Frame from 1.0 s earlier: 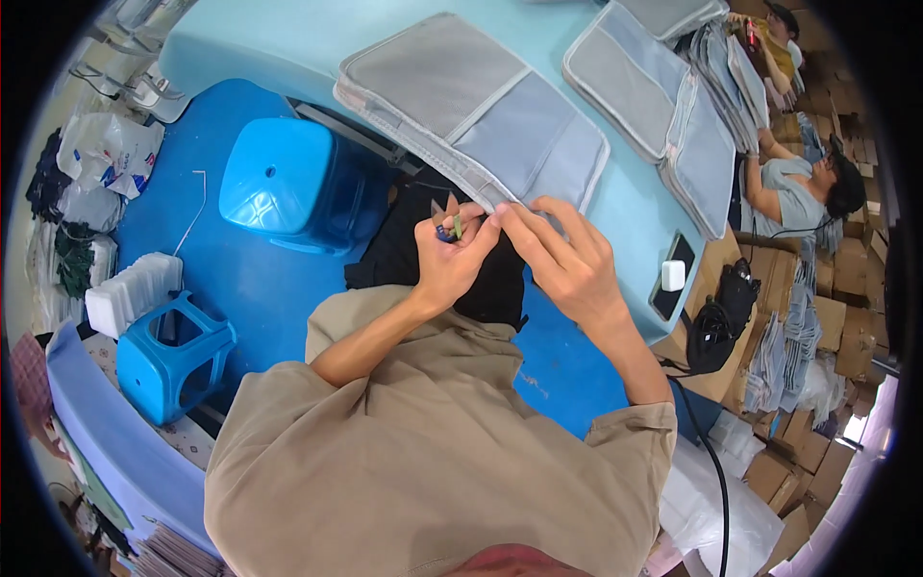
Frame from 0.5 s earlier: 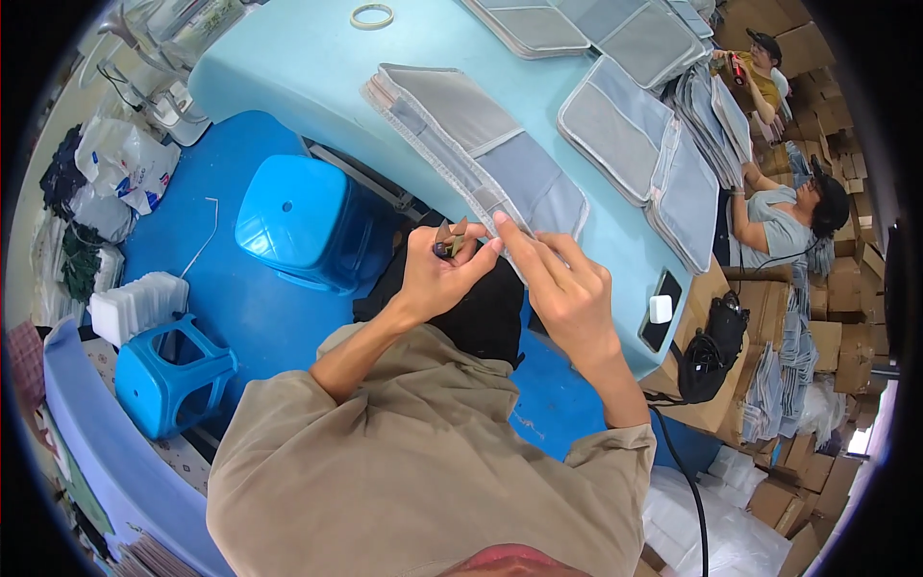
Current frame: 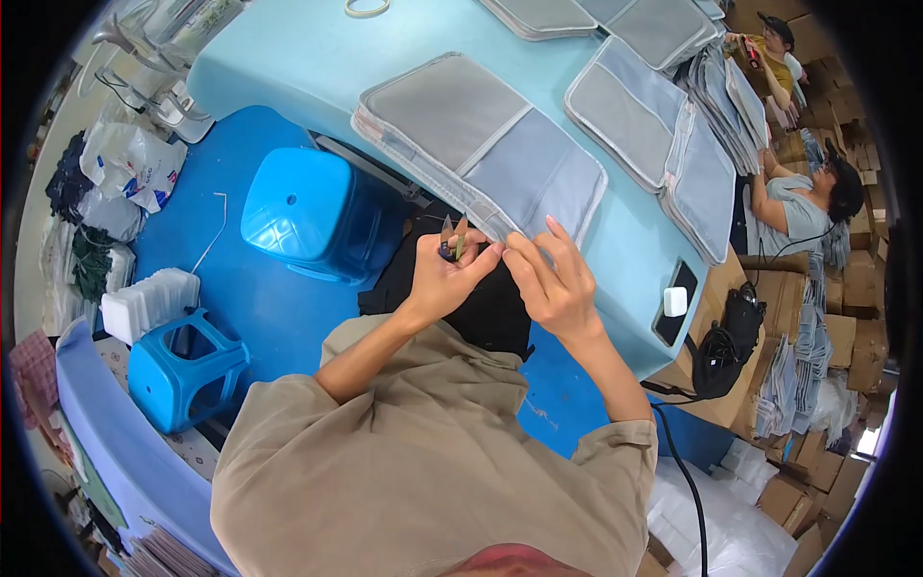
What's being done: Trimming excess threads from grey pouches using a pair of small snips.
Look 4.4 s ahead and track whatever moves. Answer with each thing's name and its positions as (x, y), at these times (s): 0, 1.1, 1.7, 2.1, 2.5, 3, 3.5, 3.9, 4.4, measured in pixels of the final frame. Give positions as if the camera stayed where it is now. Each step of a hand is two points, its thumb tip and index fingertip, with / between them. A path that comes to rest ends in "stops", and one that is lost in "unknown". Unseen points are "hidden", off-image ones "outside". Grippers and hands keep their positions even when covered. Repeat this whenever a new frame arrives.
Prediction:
grey mesh pouch: (483, 151) (492, 150) (493, 151) (493, 152) (493, 148) (491, 155) (490, 156) (491, 154) (510, 180)
small thread snips: (451, 241) (479, 261) (481, 261) (482, 257) (480, 252) (441, 254) (448, 260) (396, 232) (356, 200)
left hand: (500, 246)/(492, 247) (487, 271)/(477, 251) (491, 270)/(480, 253) (491, 265)/(479, 253) (491, 258)/(477, 254) (453, 257)/(446, 247) (453, 258)/(451, 252) (394, 237)/(398, 232) (363, 196)/(377, 204)
right hand: (512, 252)/(515, 245) (532, 242)/(530, 247) (527, 243)/(524, 241) (527, 244)/(530, 254) (519, 244)/(530, 261) (532, 251)/(549, 282) (503, 298)/(514, 297) (518, 251)/(497, 254) (553, 276)/(536, 281)

